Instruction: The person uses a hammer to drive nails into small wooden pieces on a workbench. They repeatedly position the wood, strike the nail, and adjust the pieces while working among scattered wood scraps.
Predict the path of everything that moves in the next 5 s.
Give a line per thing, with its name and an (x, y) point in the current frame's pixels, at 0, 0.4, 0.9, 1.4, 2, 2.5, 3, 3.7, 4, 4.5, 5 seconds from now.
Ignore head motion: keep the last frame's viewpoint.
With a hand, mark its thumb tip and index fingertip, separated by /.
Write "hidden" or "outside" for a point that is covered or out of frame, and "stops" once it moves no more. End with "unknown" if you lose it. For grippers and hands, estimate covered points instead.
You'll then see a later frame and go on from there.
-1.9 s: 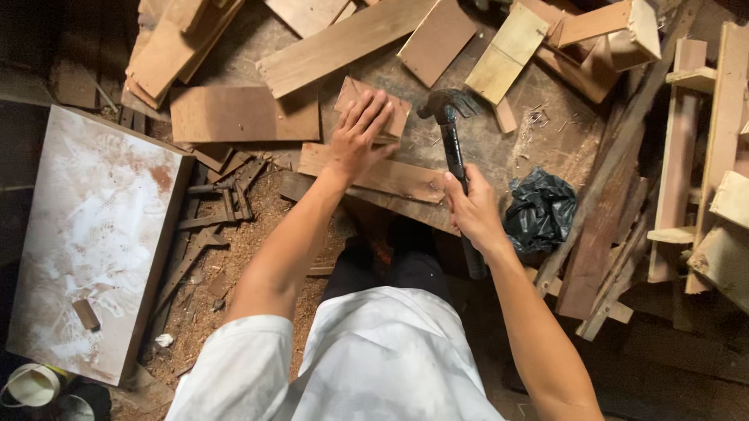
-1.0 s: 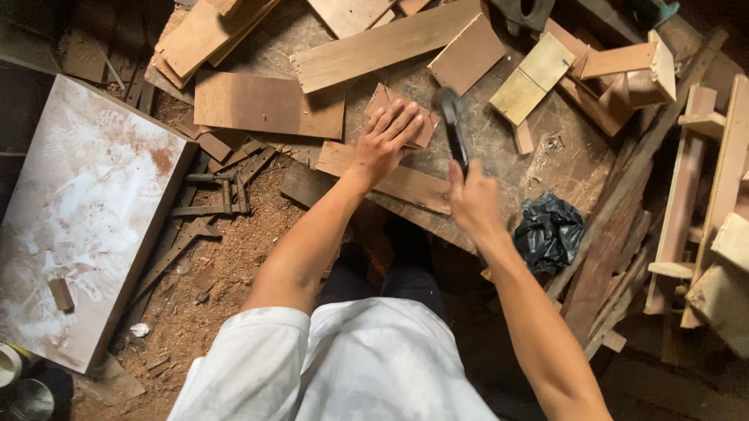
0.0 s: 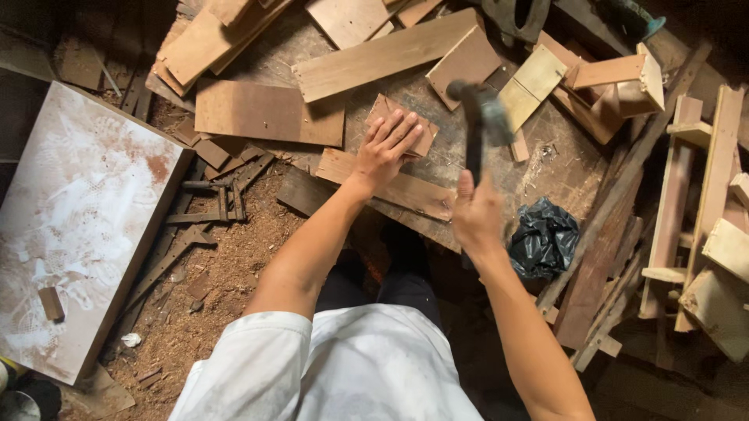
black claw hammer: (474, 143) (472, 144) (461, 153) (459, 145) (437, 138) (447, 144) (464, 148) (456, 146) (473, 138) (457, 146) (469, 138)
small nailed wooden block: (400, 130) (400, 130) (399, 131) (394, 131) (389, 109) (385, 119) (388, 119) stops
small thin wooden panel: (403, 125) (402, 126) (402, 126) (398, 126) (398, 103) (400, 121) (402, 120) (404, 122) (405, 122) (404, 123) (407, 128)
left hand: (410, 153)/(420, 125) (407, 148)/(420, 125) (410, 149)/(420, 125) (419, 154)/(416, 118) (413, 127)/(412, 100) (415, 149)/(417, 127) stops
right hand: (463, 170)/(467, 176) (462, 172)/(462, 180) (452, 172)/(454, 186) (420, 171)/(434, 160) (399, 149)/(415, 146) (412, 161)/(428, 159) (455, 165)/(454, 179) (451, 167)/(460, 168) (461, 166)/(467, 173) (451, 161)/(458, 177) (464, 164)/(467, 180)

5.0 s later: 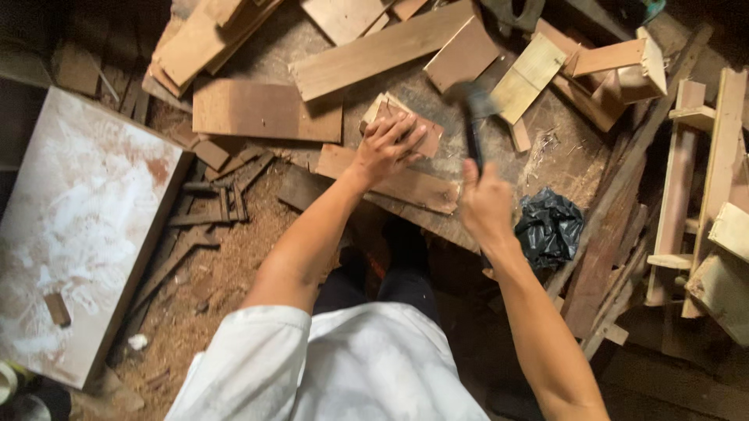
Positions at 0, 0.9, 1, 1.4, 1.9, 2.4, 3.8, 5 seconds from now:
black claw hammer: (473, 138) (472, 140) (461, 147) (462, 147) (456, 159) (472, 134) (448, 158) (483, 130)
right hand: (468, 164)/(472, 180) (463, 169)/(473, 177) (454, 170)/(466, 181) (455, 166)/(468, 179) (455, 172)/(468, 184) (468, 166)/(477, 178) (446, 175)/(456, 185) (453, 154)/(465, 148)

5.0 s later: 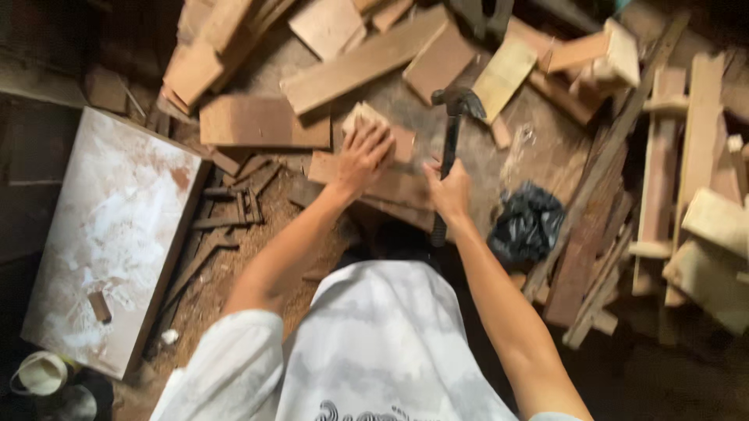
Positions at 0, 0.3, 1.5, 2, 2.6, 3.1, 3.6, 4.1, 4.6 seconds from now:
black claw hammer: (451, 143) (430, 120) (433, 140) (433, 134) (454, 122) (442, 117) (435, 118) (454, 123) (447, 118)
small nailed wooden block: (372, 130) (376, 131) (400, 121) stops
small thin wooden panel: (387, 140) (384, 138) (401, 114) stops
left hand: (390, 155)/(391, 137) (388, 163)/(363, 124) (407, 100)/(398, 71) (409, 68)/(393, 87) (393, 62)/(388, 86) (392, 60)/(389, 84) (395, 67)/(393, 90) stops
right hand: (425, 166)/(438, 159) (411, 144)/(422, 139) (397, 144)/(414, 147) (395, 145)/(412, 147) (454, 129)/(436, 147) (439, 127)/(422, 148) (434, 127)/(416, 150) (450, 129)/(431, 147) (441, 129)/(426, 152)

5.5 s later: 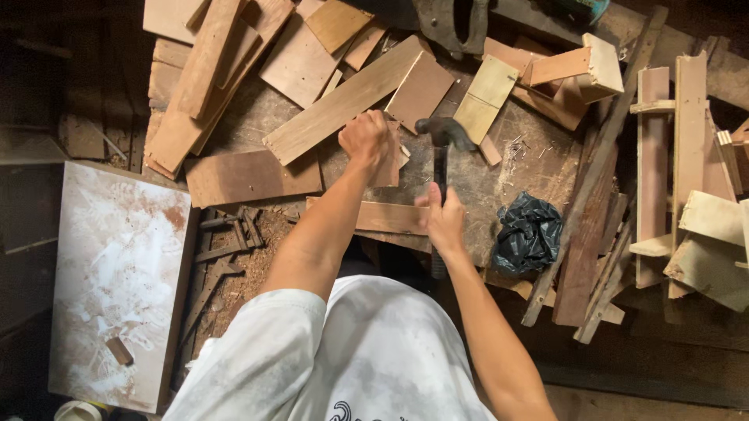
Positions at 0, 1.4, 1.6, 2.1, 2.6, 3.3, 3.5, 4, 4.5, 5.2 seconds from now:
black claw hammer: (440, 170) (437, 155) (433, 157) (425, 162) (435, 161) (465, 177) (468, 173) (443, 183) (440, 186) (463, 188)
small nailed wooden block: (396, 158) (395, 157) (395, 159) (398, 158) (395, 159) (392, 168) (383, 168) (377, 181) stops
small thin wooden panel: (385, 154) (387, 154) (386, 156) (386, 155) (385, 156) (384, 151) (379, 137) (368, 117) (401, 148) (421, 154)
left hand: (374, 108)/(375, 125) (372, 110)/(376, 132) (373, 109)/(376, 131) (372, 110)/(373, 129) (372, 110)/(374, 129) (401, 120)/(364, 103) (393, 147)/(366, 111) (367, 128)/(373, 136) (418, 148)/(412, 134) (426, 146)/(420, 135)
right hand: (432, 184)/(428, 197) (427, 176)/(432, 183) (425, 173)/(431, 182) (419, 177)/(426, 186) (427, 177)/(434, 182) (460, 188)/(454, 208) (463, 188)/(456, 208) (445, 200)/(461, 206) (444, 202)/(458, 209) (490, 208)/(495, 186)

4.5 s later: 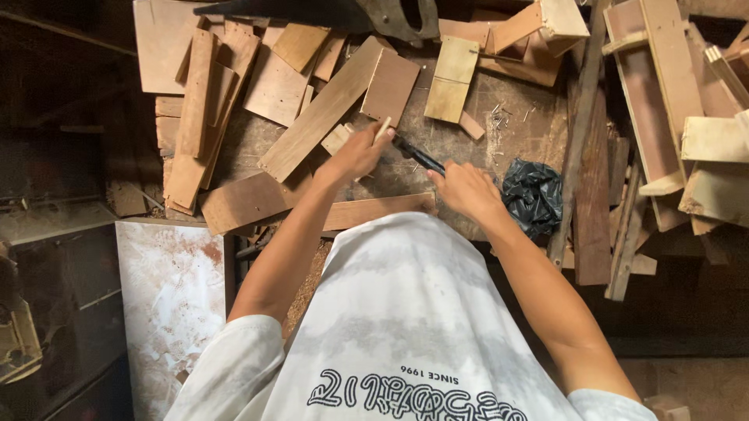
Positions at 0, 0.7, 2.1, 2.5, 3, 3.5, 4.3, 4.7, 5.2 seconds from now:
black claw hammer: (424, 159) (447, 157) (475, 144) (483, 155) (474, 148) (453, 137) (460, 147) (455, 146) (468, 154)
small thin wooden panel: (380, 136) (406, 144) (421, 149) (428, 146) (430, 152) (429, 153) (417, 144) (415, 136) (416, 148)
left hand: (394, 130)/(388, 122) (409, 135)/(402, 127) (433, 162)/(427, 135) (426, 164)/(410, 146) (428, 146)/(418, 148) (426, 148)/(426, 142) (409, 143)/(406, 136) (413, 123)/(406, 125) (404, 143)/(405, 153)
right hand: (431, 172)/(448, 177) (476, 168)/(476, 147) (496, 140)/(493, 132) (515, 169)/(513, 158) (508, 152)/(516, 152) (474, 125)/(481, 122) (494, 155)/(486, 134) (490, 150)/(500, 155) (504, 175)/(505, 170)

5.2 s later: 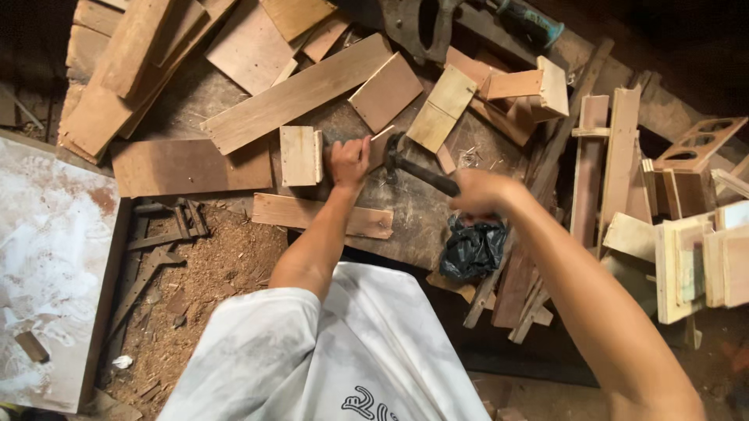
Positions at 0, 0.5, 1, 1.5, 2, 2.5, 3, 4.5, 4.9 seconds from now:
black claw hammer: (426, 177) (431, 194) (421, 187) (371, 161) (338, 138) (388, 173) (416, 172) (395, 192) (391, 195)
small thin wooden panel: (378, 150) (387, 157) (374, 152) (310, 134) (297, 127) (342, 133) (366, 143) (349, 132) (346, 137)
left hand: (368, 140)/(365, 151) (377, 143)/(369, 152) (371, 147)/(358, 161) (297, 115)/(289, 129) (296, 107)/(266, 92) (347, 137)/(346, 122) (367, 137)/(356, 119) (373, 137)/(375, 135) (370, 139)/(373, 139)
right hand: (452, 210)/(454, 205) (454, 229)/(461, 226) (448, 224)/(457, 220) (414, 183)/(419, 183) (385, 148)/(389, 156) (415, 197)/(430, 178) (436, 181)/(437, 174) (408, 217)/(404, 236) (398, 225)/(397, 240)

